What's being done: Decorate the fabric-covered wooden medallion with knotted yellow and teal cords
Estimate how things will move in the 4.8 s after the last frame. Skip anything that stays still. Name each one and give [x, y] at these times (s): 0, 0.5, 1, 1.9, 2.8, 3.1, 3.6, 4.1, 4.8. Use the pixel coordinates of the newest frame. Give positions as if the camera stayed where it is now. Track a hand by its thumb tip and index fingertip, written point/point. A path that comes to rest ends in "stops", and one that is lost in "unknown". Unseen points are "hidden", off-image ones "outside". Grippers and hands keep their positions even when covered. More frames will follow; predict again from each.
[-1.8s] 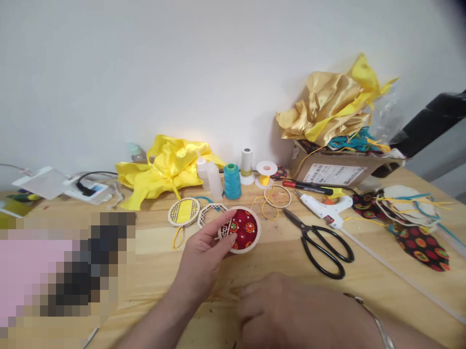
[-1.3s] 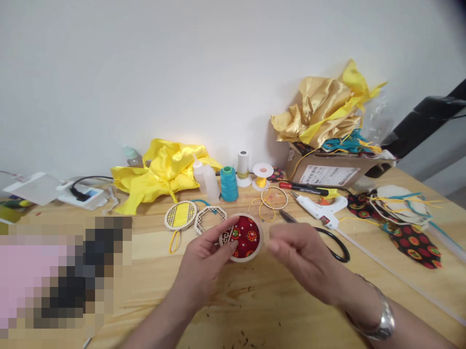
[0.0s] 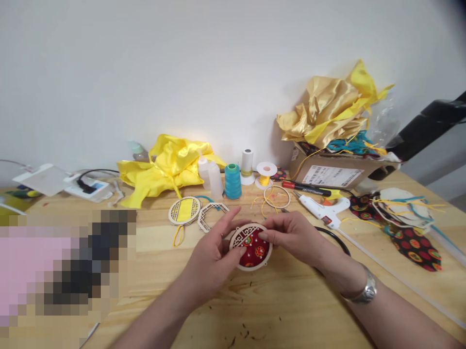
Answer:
round wooden medallion with patterned fabric: [251, 246] [251, 237] stops
left hand: [247, 246]/[240, 207] [243, 231]/[250, 221] [240, 227]/[248, 225] [242, 229]/[250, 225] [243, 232]/[249, 228] [242, 233]/[247, 229] [243, 234]/[249, 231] [241, 231]/[249, 228] [240, 229]/[248, 227]
right hand: [258, 234]/[258, 241] [259, 225]/[258, 230] [259, 228]/[259, 231] [262, 230]/[262, 233] [261, 236]/[261, 238] [261, 235]/[263, 238] [261, 233]/[262, 237] [260, 231]/[261, 235] [260, 233]/[258, 234]

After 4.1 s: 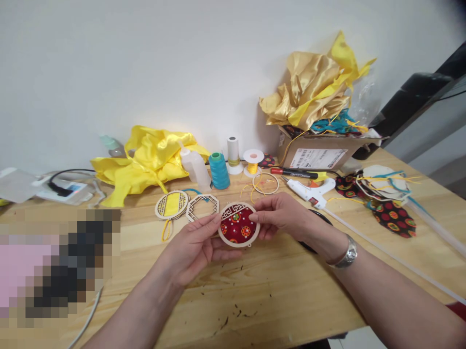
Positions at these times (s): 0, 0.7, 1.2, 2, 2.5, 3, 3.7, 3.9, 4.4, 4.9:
round wooden medallion with patterned fabric: [238, 225] [237, 224] [238, 225] [242, 234] [246, 241] [245, 242] [233, 211] stops
left hand: [227, 219]/[235, 216] [226, 218]/[235, 215] [228, 218]/[234, 210] [235, 228]/[235, 217] [238, 233]/[239, 225] [237, 232]/[240, 225] [212, 224]/[226, 221] [213, 223]/[226, 222] [213, 223]/[226, 221] [218, 226]/[231, 222]
right hand: [245, 218]/[247, 222] [245, 220]/[244, 221] [246, 221]/[245, 222] [250, 229]/[242, 222] [250, 223]/[254, 233] [254, 225]/[255, 233] [270, 216]/[252, 210] [271, 217]/[251, 209] [269, 214]/[251, 210] [263, 210]/[252, 206]

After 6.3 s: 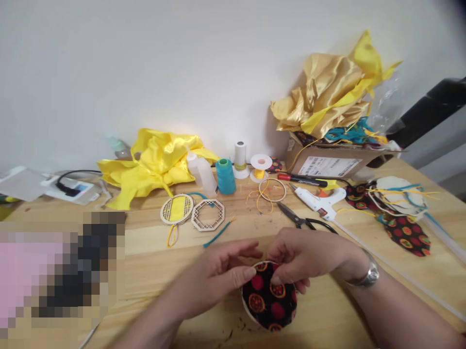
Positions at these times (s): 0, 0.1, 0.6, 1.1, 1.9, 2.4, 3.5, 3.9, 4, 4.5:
round wooden medallion with patterned fabric: [269, 295] [271, 297] [272, 304] [266, 282] [237, 228] [238, 231] [237, 225] stops
left hand: [254, 269]/[263, 241] [262, 283]/[275, 256] [266, 299]/[282, 291] [259, 278]/[269, 262] [232, 227]/[236, 218] [236, 231]/[239, 220] [231, 225]/[234, 216] stops
right hand: [277, 281]/[284, 288] [278, 284]/[284, 290] [279, 293]/[287, 295] [265, 241]/[277, 255] [253, 235]/[244, 233] [249, 238]/[245, 239] outside/[219, 348] [237, 316]/[258, 314] [246, 317]/[264, 317] [310, 241]/[301, 232]

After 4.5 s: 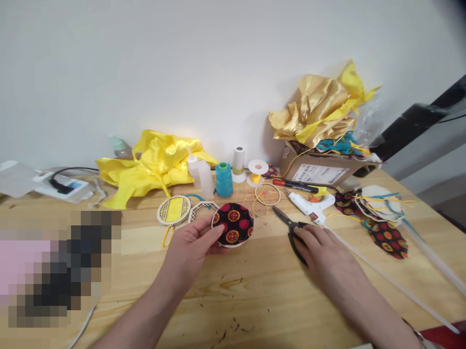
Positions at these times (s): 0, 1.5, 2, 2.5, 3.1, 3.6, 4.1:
round wooden medallion with patterned fabric: [233, 224] [249, 264] [249, 261] [247, 256] stops
black scissors: [299, 234] [321, 243] stops
left hand: [227, 225]/[228, 215] [246, 260]/[248, 248] [241, 260]/[241, 247] [232, 254]/[231, 236] [224, 252]/[224, 237] [202, 238]/[205, 240] [213, 244]/[216, 234]
right hand: [302, 243]/[294, 235] [265, 248]/[256, 253] [265, 246]/[257, 256] [264, 241]/[257, 253] [269, 238]/[267, 252] [281, 247]/[296, 271] [267, 267]/[272, 240]

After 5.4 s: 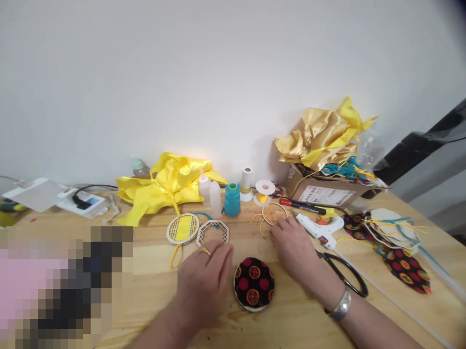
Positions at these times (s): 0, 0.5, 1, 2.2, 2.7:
yellow cord: [263, 221] [274, 203] [280, 162] [252, 212] [243, 252]
white spool of yellow cord: [264, 193] [264, 193] [248, 208] [252, 208] [252, 206]
thin wooden ring: [275, 213] [273, 213] [268, 230] stops
left hand: [228, 254]/[232, 249] [239, 272]/[242, 282] [240, 271]/[243, 281] [239, 206]/[243, 205] [239, 204]/[247, 205]
right hand: [280, 236]/[273, 238] [279, 205]/[279, 213] [289, 141]/[289, 152] [266, 216]/[269, 219] [247, 212]/[251, 182]

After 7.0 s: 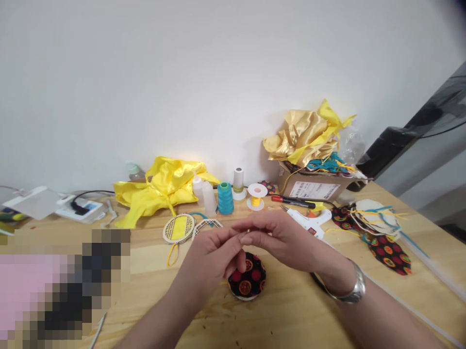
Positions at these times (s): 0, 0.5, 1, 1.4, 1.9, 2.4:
yellow cord: [240, 239] [239, 217] [233, 230] [241, 215] [245, 216] [250, 217]
left hand: [248, 235]/[248, 253] [235, 225]/[239, 229] [234, 224]/[237, 234] [246, 215]/[248, 227] [245, 224]/[244, 234] [243, 222]/[243, 232]
right hand: [244, 233]/[231, 232] [249, 213]/[250, 221] [236, 210]/[243, 224] [243, 203]/[241, 203] [254, 196]/[260, 206] [256, 187]/[262, 200]

